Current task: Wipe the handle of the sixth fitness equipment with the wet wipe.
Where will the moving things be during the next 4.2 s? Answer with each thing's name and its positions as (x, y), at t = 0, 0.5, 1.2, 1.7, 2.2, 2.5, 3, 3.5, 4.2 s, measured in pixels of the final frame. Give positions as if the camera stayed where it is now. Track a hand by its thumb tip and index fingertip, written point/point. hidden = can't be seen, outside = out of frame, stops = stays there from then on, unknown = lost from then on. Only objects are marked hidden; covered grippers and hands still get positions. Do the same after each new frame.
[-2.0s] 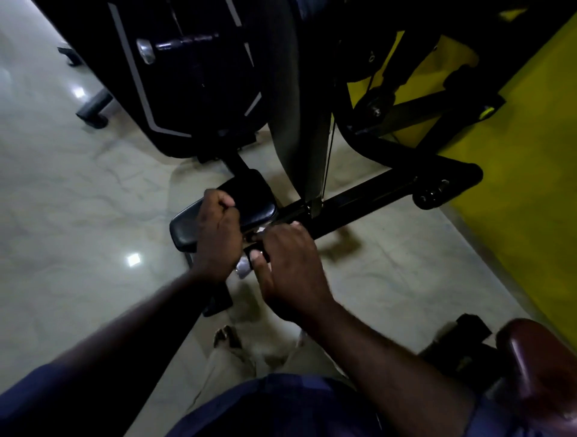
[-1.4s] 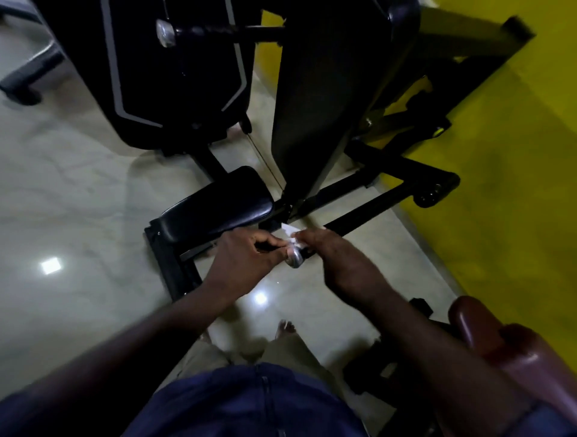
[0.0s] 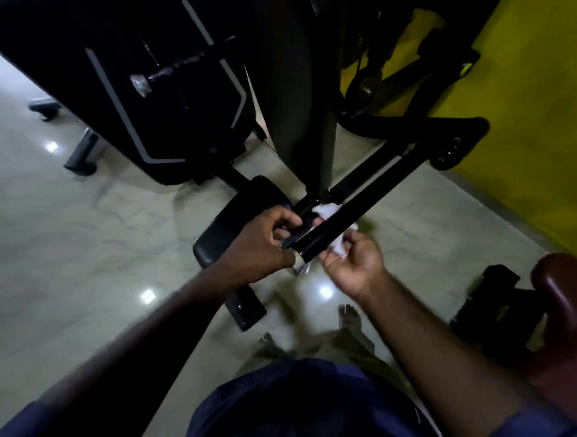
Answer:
white wet wipe: (334, 229) (366, 207) (408, 153) (400, 152) (402, 150) (403, 148) (404, 146) (398, 170) (330, 210)
left hand: (300, 258)/(301, 229) (365, 204)/(343, 208) (368, 198)/(357, 206) (369, 198)/(353, 212) (367, 199)/(356, 211) (366, 200)/(353, 209) (369, 200)/(348, 212) (370, 199)/(348, 203) (293, 269)/(273, 276)
right hand: (335, 235)/(318, 225) (382, 202)/(359, 194) (424, 181)/(415, 150) (405, 186)/(385, 173) (408, 162)/(412, 165) (401, 163)/(400, 162) (403, 162)/(395, 165) (430, 147)/(390, 159) (379, 191)/(334, 207)

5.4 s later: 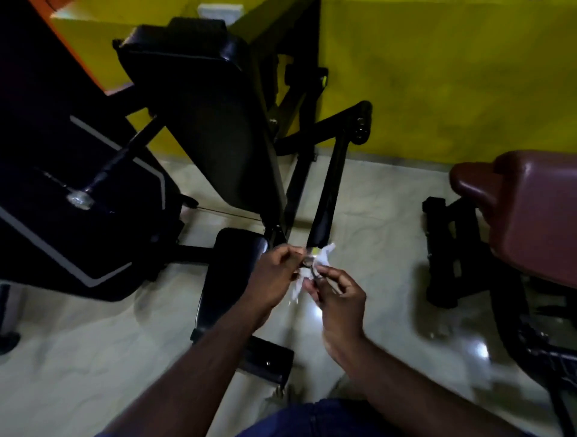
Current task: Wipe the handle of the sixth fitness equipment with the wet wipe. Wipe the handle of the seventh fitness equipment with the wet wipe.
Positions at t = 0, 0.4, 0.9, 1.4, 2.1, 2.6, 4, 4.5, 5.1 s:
white wet wipe: (313, 266) (372, 299) outside outside (559, 397) (549, 408) outside outside outside
left hand: (300, 251)/(307, 257) (359, 283)/(358, 283) (554, 393)/(549, 390) outside (511, 355)/(550, 352) (516, 363)/(553, 353) unknown
right hand: (315, 276)/(315, 266) (376, 307)/(388, 288) outside outside (559, 392)/(556, 399) (542, 401)/(542, 410) (540, 434)/outside (536, 435)/outside (509, 432)/(498, 435)

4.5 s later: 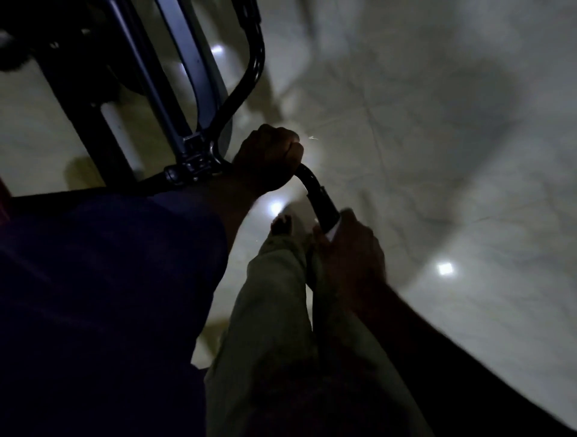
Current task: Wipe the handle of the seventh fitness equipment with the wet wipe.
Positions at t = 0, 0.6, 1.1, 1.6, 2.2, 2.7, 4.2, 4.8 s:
white wet wipe: (332, 232) (336, 230) (365, 235) (353, 250) (336, 254) (338, 256) (317, 198) (326, 220)
right hand: (306, 211)/(323, 212) (321, 234)/(331, 239) (301, 189)/(313, 184) (337, 241)/(345, 251) (362, 247)/(356, 228) (358, 230)/(338, 221) (325, 197)/(329, 193) (311, 224)/(318, 225)

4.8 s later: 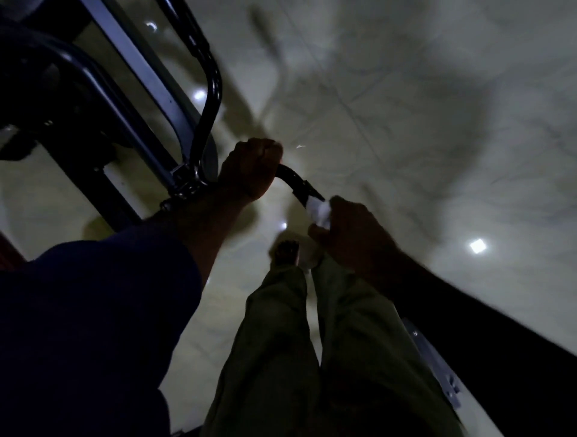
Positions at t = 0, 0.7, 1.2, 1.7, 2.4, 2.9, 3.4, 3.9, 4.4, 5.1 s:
white wet wipe: (318, 212) (340, 231) (278, 179) (268, 171) (198, 181) (197, 159) (219, 85) (177, 17) outside outside
left hand: (280, 148)/(280, 162) (281, 154)/(275, 170) (227, 125)/(250, 139) (210, 137)/(224, 143) (227, 161)/(211, 195) (225, 167)/(198, 212) (207, 131)/(191, 138) (181, 89)/(204, 121) (193, 104)/(204, 115) (192, 102)/(204, 115)
right hand: (304, 219)/(312, 219) (335, 244)/(338, 241) (267, 159)/(275, 189) (255, 160)/(275, 175) (196, 168)/(203, 171) (200, 147)/(206, 147) (191, 75)/(193, 66) outside/(151, 7) outside outside

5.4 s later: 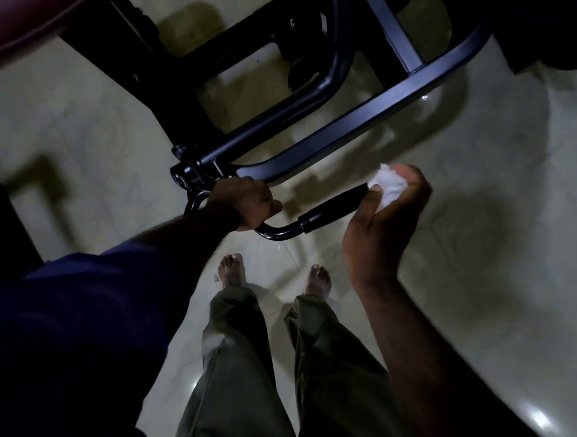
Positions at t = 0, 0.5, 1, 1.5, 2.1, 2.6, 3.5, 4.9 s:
white wet wipe: (387, 186) (356, 203) (331, 216) (358, 216) (323, 207) (305, 200) (330, 200) (321, 213)
left hand: (277, 204)/(264, 206) (278, 202)/(258, 209) (275, 203)/(261, 208) (274, 202)/(260, 207) (273, 203)/(252, 208) (269, 210)/(261, 208) (263, 210)/(256, 211) (262, 210)/(253, 211)
right hand: (369, 193)/(382, 165) (308, 202)/(315, 203) (342, 189)/(351, 193) (339, 165)/(342, 177) (357, 208)/(341, 207) (316, 171)/(305, 200) (344, 229)/(334, 191) (338, 204)/(339, 200)

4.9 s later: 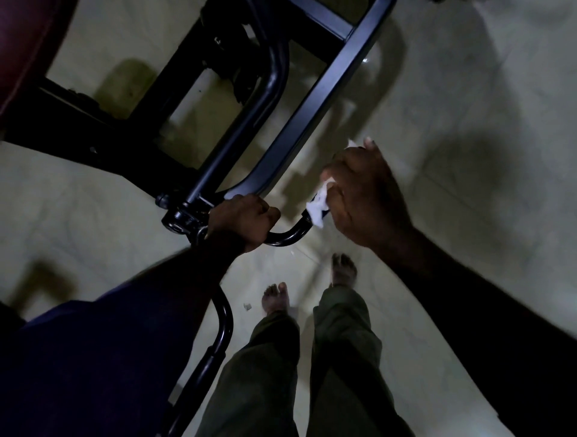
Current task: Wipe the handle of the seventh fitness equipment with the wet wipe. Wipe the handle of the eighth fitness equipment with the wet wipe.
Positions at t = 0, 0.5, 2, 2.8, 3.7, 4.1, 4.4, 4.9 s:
white wet wipe: (321, 200) (320, 192) (333, 194) (337, 173) hidden hidden (353, 173) (507, 38)
left hand: (264, 222)/(256, 227) (273, 212)/(260, 219) (264, 220)/(259, 226) (268, 210)/(261, 220) (312, 195)/(302, 164) (315, 191)/(307, 166) (318, 191)/(309, 182) (507, 35)/(472, 43)
right hand: (333, 185)/(333, 181) (313, 190)/(323, 188) (345, 195)/(335, 194) (387, 158)/(348, 155) (351, 155)/(340, 144) (340, 163)/(341, 166) (345, 154)/(336, 159) outside

